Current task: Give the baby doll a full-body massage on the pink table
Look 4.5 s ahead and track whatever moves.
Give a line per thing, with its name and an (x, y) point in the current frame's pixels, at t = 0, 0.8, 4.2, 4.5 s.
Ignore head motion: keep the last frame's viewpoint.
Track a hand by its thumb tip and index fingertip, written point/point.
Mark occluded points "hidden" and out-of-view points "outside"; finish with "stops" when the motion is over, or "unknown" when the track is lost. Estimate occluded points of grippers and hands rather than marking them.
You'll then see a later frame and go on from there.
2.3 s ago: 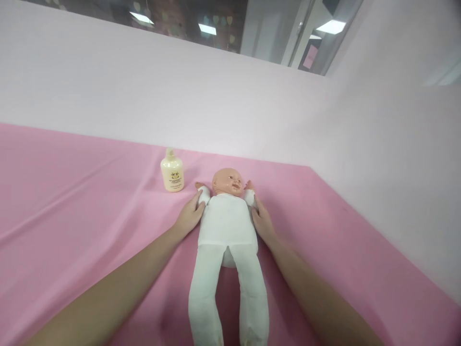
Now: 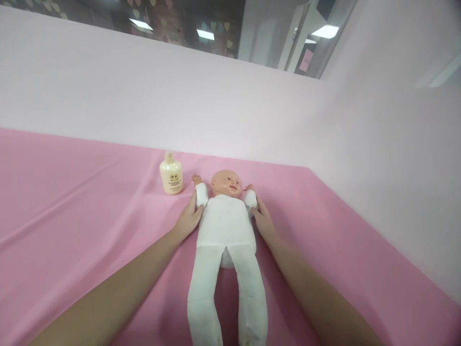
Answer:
left hand: (205, 204)/(202, 190) (202, 205)/(203, 192) (198, 200)/(195, 192) (212, 218)/(220, 211)
right hand: (252, 208)/(251, 194) (256, 210)/(256, 202) unknown

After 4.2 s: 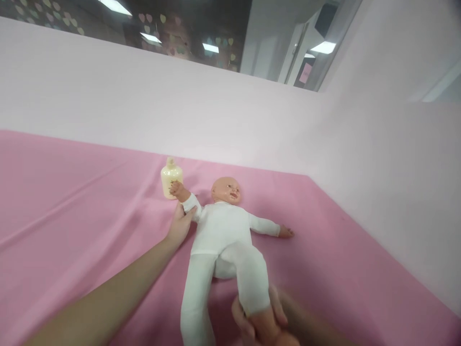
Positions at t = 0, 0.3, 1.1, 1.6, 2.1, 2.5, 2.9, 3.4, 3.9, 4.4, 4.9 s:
left hand: (197, 206)/(194, 198) (210, 225)/(218, 218) (205, 217)/(207, 208) (202, 210)/(200, 204) (193, 206)/(195, 202) (208, 224)/(214, 213) (203, 212)/(203, 204) (201, 210)/(196, 202) (207, 217)/(207, 208) (202, 211)/(199, 204) (205, 216)/(203, 207)

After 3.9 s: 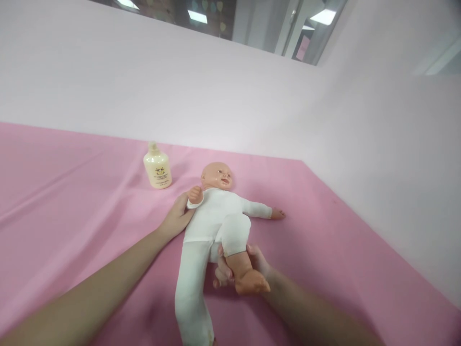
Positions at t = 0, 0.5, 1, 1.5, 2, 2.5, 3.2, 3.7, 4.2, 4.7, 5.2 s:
right hand: (247, 244)/(221, 255) (251, 313)/(217, 311) (246, 282)/(201, 289) (247, 300)/(202, 298) (245, 297)/(200, 289) unknown

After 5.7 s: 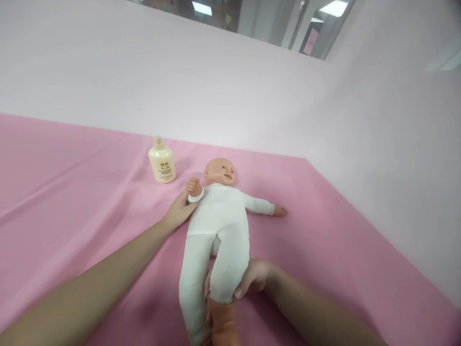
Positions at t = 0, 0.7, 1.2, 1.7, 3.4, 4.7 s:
right hand: (238, 299)/(212, 296) (237, 296)/(211, 295) (234, 301)/(210, 297) (236, 304)/(208, 300) (235, 275)/(203, 280) (234, 293)/(204, 295)

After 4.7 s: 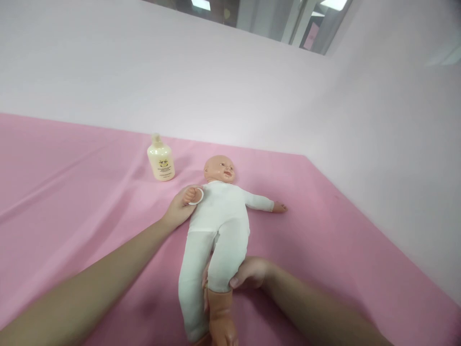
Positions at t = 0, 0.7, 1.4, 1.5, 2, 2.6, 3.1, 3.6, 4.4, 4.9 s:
left hand: (201, 200)/(202, 189) (201, 199)/(202, 189) (201, 200)/(202, 189) (201, 200)/(202, 189) (201, 199)/(202, 190) (201, 200)/(202, 192) (202, 199)/(203, 192) (201, 199)/(203, 191) (206, 208)/(209, 195) (204, 200)/(205, 192)
right hand: (234, 288)/(204, 291) (231, 295)/(204, 290) (228, 297)/(207, 293) (228, 297)/(207, 293) (228, 299)/(205, 293) (231, 299)/(207, 293) (231, 305)/(204, 290) (228, 299)/(207, 291) (234, 245)/(212, 256) (232, 289)/(205, 291)

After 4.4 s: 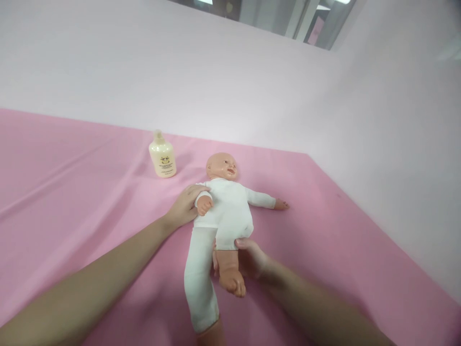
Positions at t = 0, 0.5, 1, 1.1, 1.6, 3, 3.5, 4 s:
right hand: (235, 241)/(214, 252) (234, 284)/(207, 285) (232, 290)/(210, 289) (233, 289)/(208, 289) (233, 279)/(208, 285) (235, 267)/(207, 280) (241, 241)/(214, 257) (239, 235)/(215, 255)

